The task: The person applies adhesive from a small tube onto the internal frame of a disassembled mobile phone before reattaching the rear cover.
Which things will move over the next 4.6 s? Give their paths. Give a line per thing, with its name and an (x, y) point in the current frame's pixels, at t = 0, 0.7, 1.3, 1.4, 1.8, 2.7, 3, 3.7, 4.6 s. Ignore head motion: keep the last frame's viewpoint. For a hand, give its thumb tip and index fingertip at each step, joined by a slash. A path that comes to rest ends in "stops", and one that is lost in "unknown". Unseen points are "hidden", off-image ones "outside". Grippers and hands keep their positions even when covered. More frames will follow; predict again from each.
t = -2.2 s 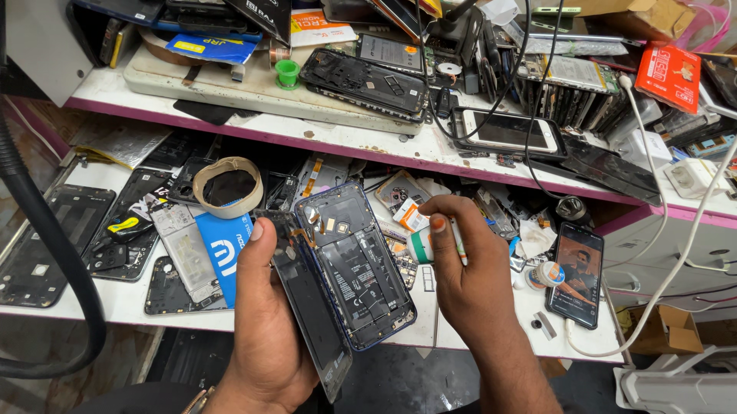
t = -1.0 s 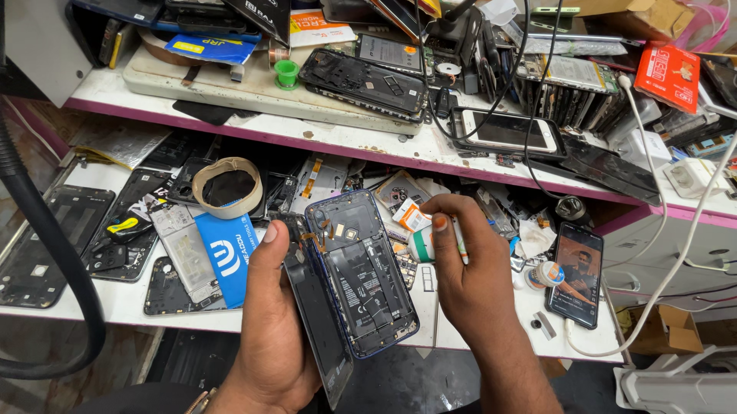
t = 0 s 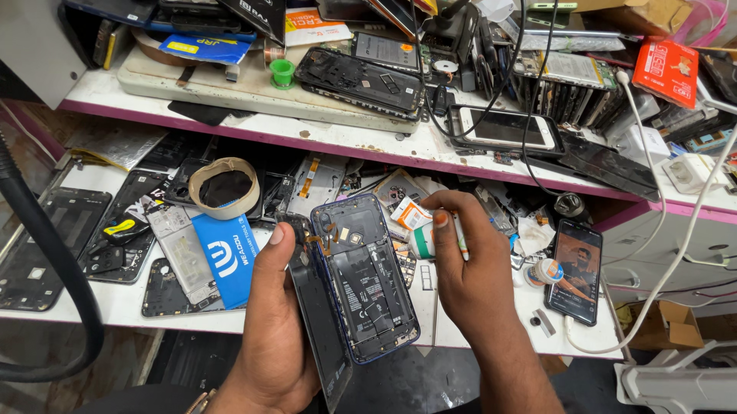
opened blue smartphone body: (365, 277) (369, 282) (372, 285) (373, 286) (376, 288) (381, 295) (382, 296) (387, 302) (391, 306)
blue phone rear cover with black inside: (318, 310) (321, 313) (323, 314) (324, 314) (325, 315) (330, 318) (332, 318) (336, 320) (343, 319)
white adhesive tube with green band: (438, 239) (441, 239) (442, 238) (442, 238) (445, 236) (451, 234) (453, 233) (460, 231) (467, 228)
left hand: (275, 225)/(363, 226) (285, 227)/(368, 230) (290, 229)/(372, 237) (293, 229)/(374, 238) (298, 231)/(374, 238) (309, 232)/(380, 241) (315, 234)/(384, 247) (326, 240)/(391, 250) (336, 246)/(399, 263)
right hand: (437, 211)/(430, 205) (441, 210)/(433, 205) (443, 210)/(435, 204) (444, 210)/(436, 204) (448, 208)/(441, 201) (454, 206)/(446, 199) (455, 205)/(448, 197) (464, 203)/(456, 197) (473, 201)/(462, 193)

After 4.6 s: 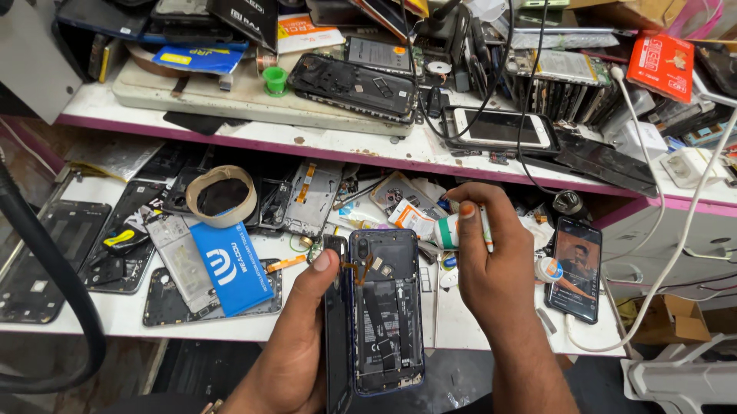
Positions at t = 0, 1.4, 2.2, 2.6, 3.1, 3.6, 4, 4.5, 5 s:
opened blue smartphone body: (386, 310) (386, 317) (385, 319) (386, 321) (385, 321) (385, 322) (386, 324) stops
blue phone rear cover with black inside: (337, 325) (339, 330) (342, 333) (344, 333) (346, 335) (345, 336) (345, 338) stops
white adhesive tube with green band: (461, 230) (459, 230) (453, 232) (450, 234) (446, 234) (443, 236) (441, 238) (437, 239) (434, 241)
left hand: (329, 253)/(393, 267) (335, 258)/(396, 271) (344, 262)/(398, 279) (347, 264)/(400, 278) (352, 264)/(406, 280) (352, 264)/(406, 278) (352, 265)/(405, 273) (353, 266)/(391, 261) (358, 265)/(394, 263)
right hand: (465, 202)/(455, 195) (462, 203)/(451, 197) (456, 205)/(448, 198) (451, 206)/(444, 199) (448, 207)/(441, 199) (444, 209)/(437, 202) (442, 209)/(435, 203) (439, 212)/(432, 205) (435, 215)/(428, 207)

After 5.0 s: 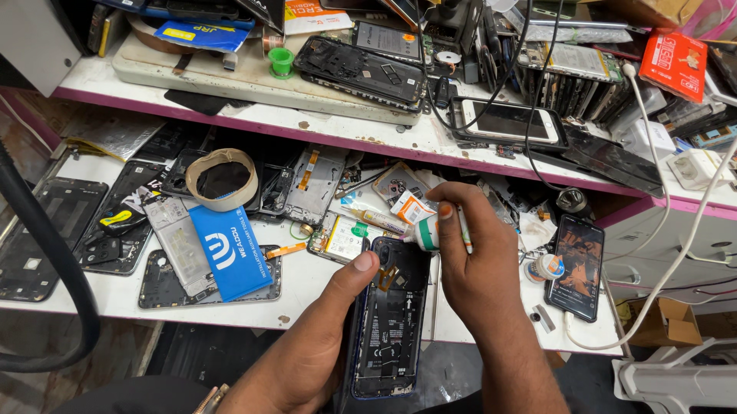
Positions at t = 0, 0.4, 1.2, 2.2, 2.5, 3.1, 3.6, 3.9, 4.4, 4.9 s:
white adhesive tube with green band: (441, 231) (438, 234) (433, 236) (425, 240) (423, 241) (417, 247) (413, 252) (413, 254) (420, 247) (418, 248)
left hand: (364, 252)/(399, 252) (368, 260)/(410, 268) (370, 261)/(401, 259) (373, 264)/(404, 246) (372, 262)/(402, 251) (370, 263)/(399, 247) (371, 263)/(403, 261) (372, 264)/(404, 255) (373, 265)/(403, 258) (373, 265)/(401, 249)
right hand: (443, 205)/(436, 197) (439, 207)/(432, 196) (432, 210)/(426, 201) (423, 213)/(416, 205) (421, 216)/(412, 205) (411, 223)/(405, 212) (407, 232)/(400, 219) (407, 232)/(400, 220) (417, 224)/(410, 211) (415, 224)/(408, 213)

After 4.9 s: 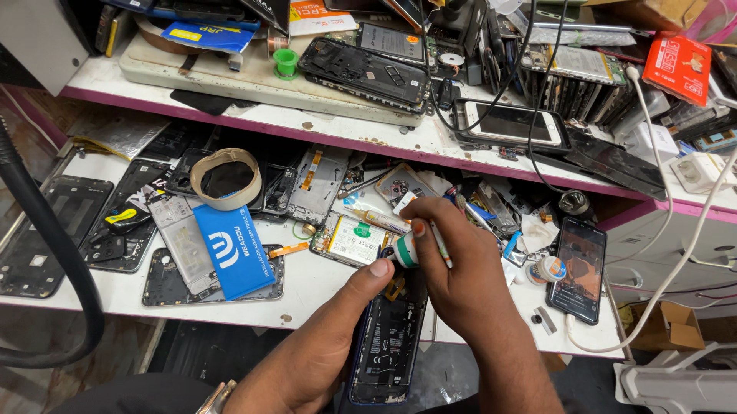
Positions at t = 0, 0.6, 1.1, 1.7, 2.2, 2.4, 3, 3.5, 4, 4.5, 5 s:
opened blue smartphone body: (389, 327) (388, 325) (390, 324) (380, 307) (382, 283) (383, 285) (384, 293) (385, 292) (283, 222) (264, 215) (289, 219)
blue phone rear cover with black inside: hidden hidden hidden (341, 319) (329, 306) (326, 308) (318, 307) (319, 309) (215, 264) (191, 264) (209, 266)
white adhesive tube with green band: (420, 247) (420, 245) (427, 242) (484, 222) (498, 188) (473, 195) (490, 201) stops
left hand: (375, 264)/(403, 249) (372, 265)/(402, 252) (372, 261)/(404, 254) (339, 240)/(403, 253) (298, 224)/(372, 232) (289, 227)/(365, 228) (290, 215)/(376, 240) (290, 219)/(382, 237) (128, 184)/(249, 165) (82, 191)/(195, 157) (118, 185)/(236, 164)
right hand: (417, 224)/(410, 213) (417, 224)/(412, 211) (420, 223)/(417, 207) (484, 197)/(486, 182) (486, 196)/(486, 192) (468, 202)/(459, 200) (409, 242)/(395, 239) (409, 239)/(390, 245) (433, 245)/(431, 240) (479, 232)/(478, 226) (556, 229)/(538, 217)

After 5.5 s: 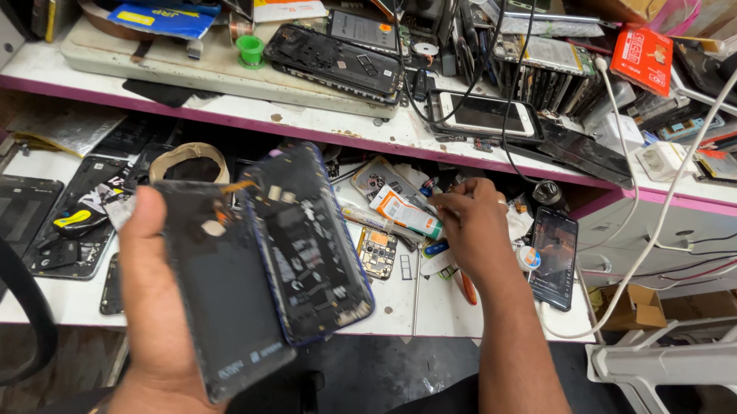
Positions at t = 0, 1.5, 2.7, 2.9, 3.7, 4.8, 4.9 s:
opened blue smartphone body: (306, 244) (368, 284) (346, 258) stops
blue phone rear cover with black inside: (225, 287) (283, 301) (266, 299) stops
small white cap: hidden hidden (415, 200) (407, 204) (401, 205) stops
left hand: (139, 189)/(242, 183) (229, 226)/(286, 223) (183, 228)/(278, 210) (182, 226)/(284, 208) (181, 221)/(303, 201) (189, 229)/(296, 210) (186, 225)/(295, 207)
right hand: (445, 215)/(434, 199) (429, 212)/(434, 202) (415, 206)/(420, 191) (403, 210)/(409, 196) (398, 212)/(404, 197) stops

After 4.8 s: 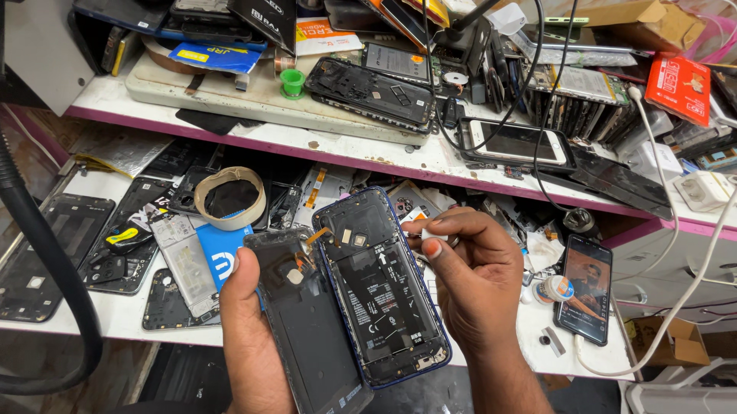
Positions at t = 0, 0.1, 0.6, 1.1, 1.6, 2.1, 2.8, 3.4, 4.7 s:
opened blue smartphone body: (381, 286) (382, 286) (382, 287) (386, 292) (382, 292) (382, 293) (391, 299) (379, 296) (362, 293)
blue phone rear cover with black inside: (306, 322) (307, 322) (306, 322) (311, 324) (310, 324) (311, 325) (321, 327) (333, 330) (357, 291)
left hand: (240, 254)/(334, 237) (238, 250)/(334, 234) (239, 250)/(335, 234) (247, 251)/(351, 235) (251, 252)/(355, 238) (251, 248)/(357, 236) (270, 252)/(358, 243) (299, 254)/(357, 245) (278, 257)/(347, 231)
right hand: (429, 244)/(435, 229) (429, 244)/(435, 229) (426, 245)/(432, 234) (413, 247)/(409, 234) (407, 254)/(406, 235) (407, 253)/(405, 238) (423, 235)/(417, 250) (517, 202)/(516, 195) (391, 285)/(400, 243)

